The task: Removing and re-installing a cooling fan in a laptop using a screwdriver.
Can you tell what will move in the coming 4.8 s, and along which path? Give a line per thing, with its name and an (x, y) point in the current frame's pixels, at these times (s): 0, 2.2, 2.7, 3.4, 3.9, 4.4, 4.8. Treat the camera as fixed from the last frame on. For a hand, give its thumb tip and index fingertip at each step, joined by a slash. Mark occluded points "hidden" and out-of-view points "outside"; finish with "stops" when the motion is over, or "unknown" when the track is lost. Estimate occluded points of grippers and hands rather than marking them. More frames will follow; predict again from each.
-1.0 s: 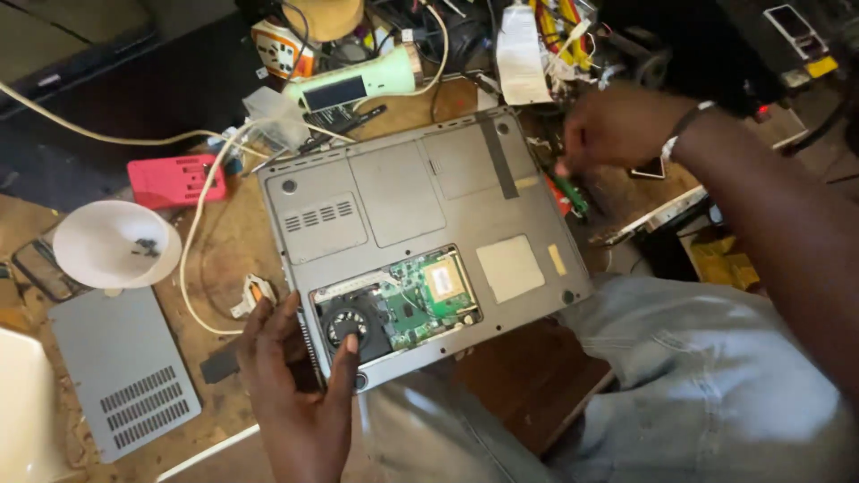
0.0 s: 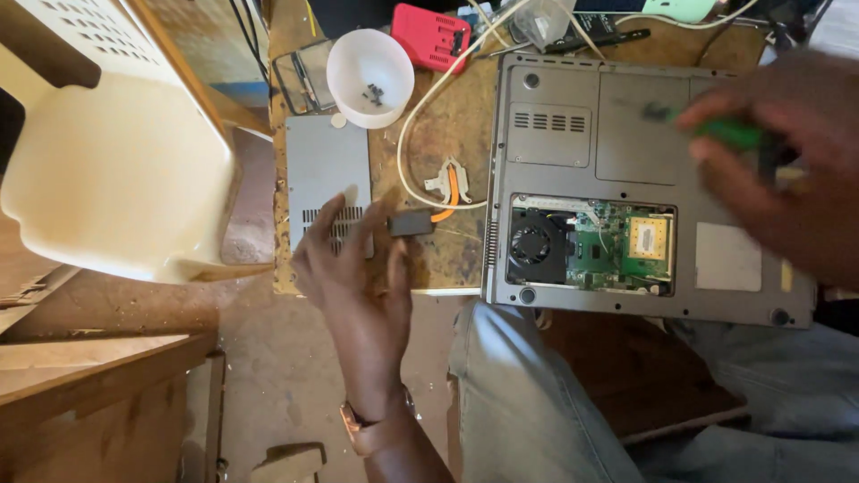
green screwdriver with black cap: (718, 130) hidden hidden (557, 240) (474, 235) (485, 223) (589, 189)
left hand: (395, 239)/(384, 200) (404, 238)/(388, 199) (358, 238)/(358, 201) (344, 237)/(334, 226) (348, 235)/(341, 221) (346, 233)/(334, 221) (452, 242)/(444, 220)

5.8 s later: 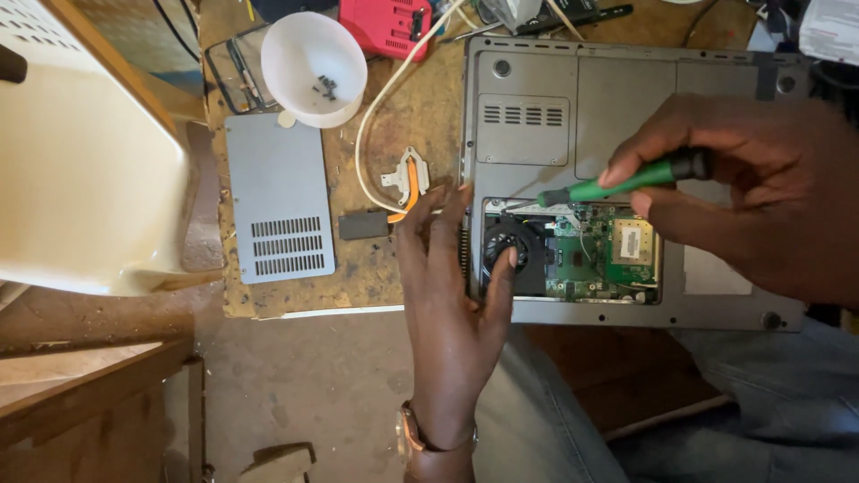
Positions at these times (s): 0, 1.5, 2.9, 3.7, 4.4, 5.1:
green screwdriver with black cap: (620, 182) (634, 216) (590, 216) (568, 217) hidden hidden
left hand: (506, 245)/(471, 188) (502, 255)/(508, 252) (492, 246)/(479, 213) (494, 245)/(481, 214) (500, 247)/(481, 211) (517, 253)/(456, 190)
right hand: (633, 191)/(607, 174) (655, 218)/(624, 212) (587, 237)/(563, 208) (566, 241)/(560, 206) (535, 239)/(488, 192) (530, 246)/(515, 224)

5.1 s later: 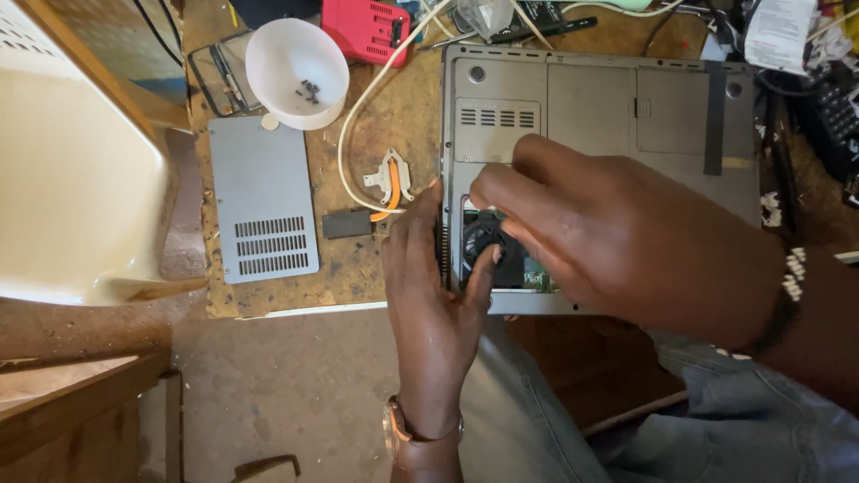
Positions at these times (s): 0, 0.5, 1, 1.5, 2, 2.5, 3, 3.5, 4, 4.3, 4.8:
green screwdriver with black cap: hidden hidden hidden hidden (501, 211) (510, 208) (512, 203) (522, 196) (527, 190) (531, 186) (536, 180)
right hand: (503, 233)/(488, 213) (562, 227)/(506, 225) (522, 245)/(513, 230) (491, 218)/(495, 191) (517, 238)/(465, 202) (521, 225)/(468, 195) (523, 218)/(469, 187) (514, 225)/(473, 187) (496, 197)/(508, 205) (524, 192)/(520, 198) (508, 200)/(512, 186)

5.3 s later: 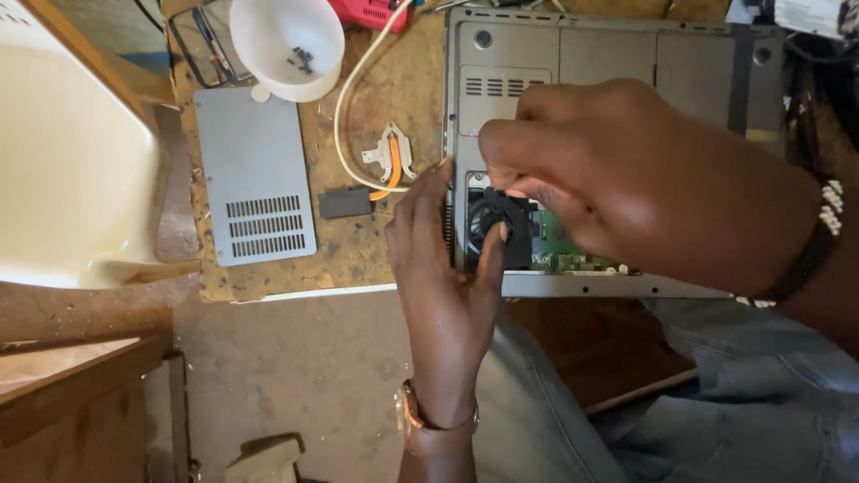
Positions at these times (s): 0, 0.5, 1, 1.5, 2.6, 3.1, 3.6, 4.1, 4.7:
green screwdriver with black cap: (538, 163) (527, 167) (536, 160) hidden (554, 237) (638, 131) (775, 4) stops
left hand: (497, 219)/(445, 165) (495, 220)/(443, 163) (496, 219)/(444, 163) (509, 229)/(457, 165) (466, 239)/(483, 276) (463, 231)/(492, 285) (416, 226)/(447, 256) (408, 225)/(439, 252) (401, 221)/(433, 247)
right hand: (509, 187)/(520, 195) (513, 176)/(520, 190) (502, 168)/(526, 176) (533, 194)/(520, 195) (592, 242)/(579, 243) (622, 146)/(629, 140) (806, 10)/outside outside outside

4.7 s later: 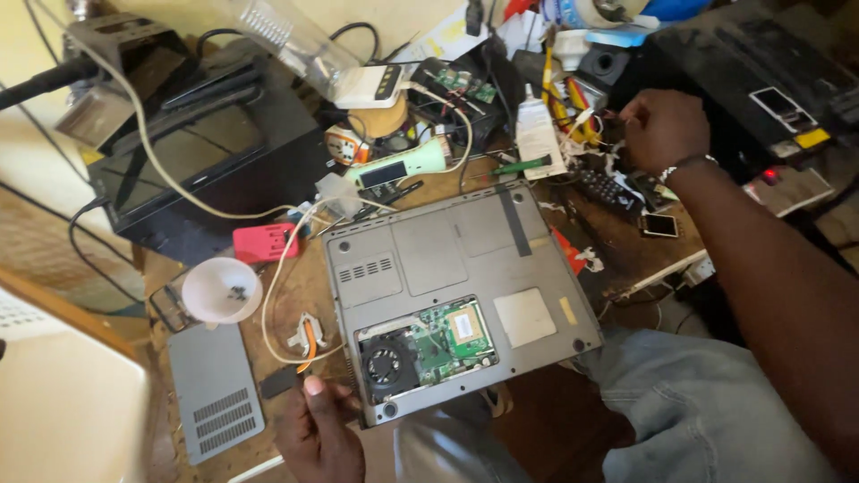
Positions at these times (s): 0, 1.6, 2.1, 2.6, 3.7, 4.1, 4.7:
purple screwdriver with orange cap: hidden hidden hidden (438, 236) (386, 299) (392, 309) (394, 314)
left hand: (307, 385)/(344, 394) (329, 385)/(346, 367) (311, 370)/(337, 351) (338, 374)/(329, 352) stops

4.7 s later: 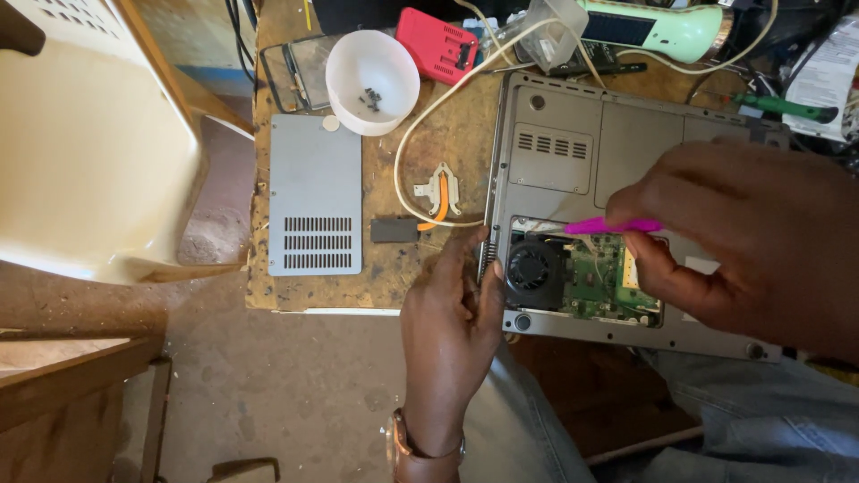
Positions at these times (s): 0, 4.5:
purple screwdriver with orange cap: (624, 225) (839, 223)

